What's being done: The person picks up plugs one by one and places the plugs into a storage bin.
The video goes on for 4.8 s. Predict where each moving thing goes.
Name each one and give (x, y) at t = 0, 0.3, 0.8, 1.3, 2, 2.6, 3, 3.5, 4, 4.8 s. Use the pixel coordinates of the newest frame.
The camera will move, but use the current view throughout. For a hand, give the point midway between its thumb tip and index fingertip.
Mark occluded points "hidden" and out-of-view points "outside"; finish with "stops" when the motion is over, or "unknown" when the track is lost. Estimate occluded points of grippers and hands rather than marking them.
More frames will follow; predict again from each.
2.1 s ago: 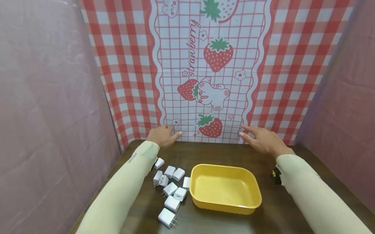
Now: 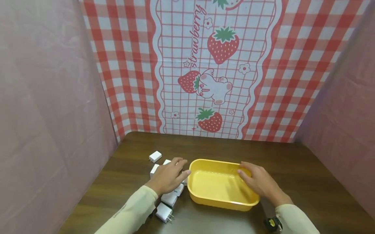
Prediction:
white charger plug: (161, 175) (161, 175) (161, 175) (161, 175) (161, 175) (160, 171) (160, 173) (155, 178) (149, 182) (162, 167)
left hand: (192, 165) (197, 172) (198, 181) (195, 173) (169, 172) (165, 169) (164, 173) (162, 175) (154, 181) (167, 166)
right hand: (241, 168) (244, 169) (250, 174) stops

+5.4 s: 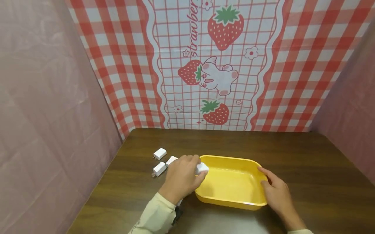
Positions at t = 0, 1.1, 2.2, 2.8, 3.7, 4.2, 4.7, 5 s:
white charger plug: (202, 169) (251, 192) (255, 198) (253, 198) (249, 199) stops
left hand: (205, 168) (252, 192) (260, 193) (258, 192) (246, 178) (232, 175) (223, 167) (211, 163)

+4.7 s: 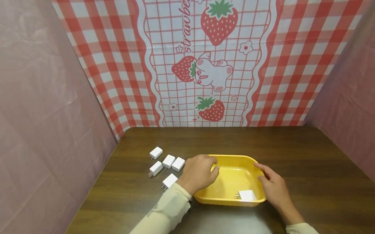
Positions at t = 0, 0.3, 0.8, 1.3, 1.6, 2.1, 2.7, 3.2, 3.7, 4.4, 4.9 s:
white charger plug: (170, 181) (170, 181) (170, 181) (170, 181) (170, 181) (172, 179) (171, 179) (173, 175) (177, 168) (197, 161) (214, 168)
left hand: (220, 165) (208, 161) (187, 163) (180, 171) (178, 176) (176, 179) (173, 181) (175, 176) (180, 167) (199, 161) (214, 172)

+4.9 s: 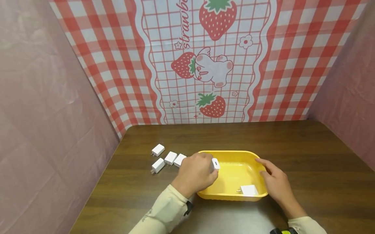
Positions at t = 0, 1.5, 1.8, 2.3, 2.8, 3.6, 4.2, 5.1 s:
white charger plug: (215, 164) (236, 187) (235, 188) (232, 188) stops
left hand: (215, 168) (234, 183) (231, 179) (220, 168) (194, 155) (165, 163) (165, 165) (165, 160)

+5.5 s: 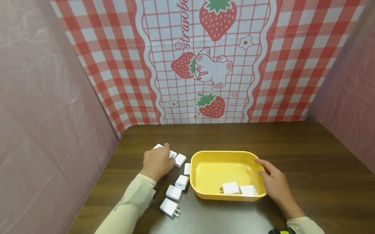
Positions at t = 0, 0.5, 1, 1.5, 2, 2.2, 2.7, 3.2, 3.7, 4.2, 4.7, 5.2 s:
white charger plug: (173, 155) (199, 156) (216, 170) (222, 178) (222, 179) stops
left hand: (174, 154) (201, 156) (216, 169) (219, 179) (219, 174) (215, 171) (201, 159) (181, 155) (167, 153) (162, 151) stops

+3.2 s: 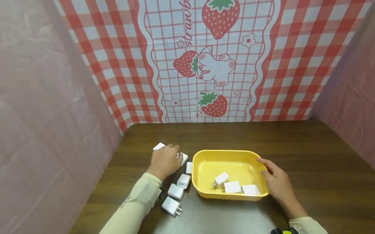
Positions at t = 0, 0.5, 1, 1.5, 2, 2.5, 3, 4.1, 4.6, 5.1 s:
white charger plug: (159, 147) (159, 147) (161, 147) (161, 147) (162, 147) (162, 148) (163, 148) (176, 138) (203, 145) (222, 152)
left hand: (183, 154) (169, 152) (164, 150) (162, 148) (163, 148) (163, 149) (165, 149) (179, 140) (204, 147) (222, 153)

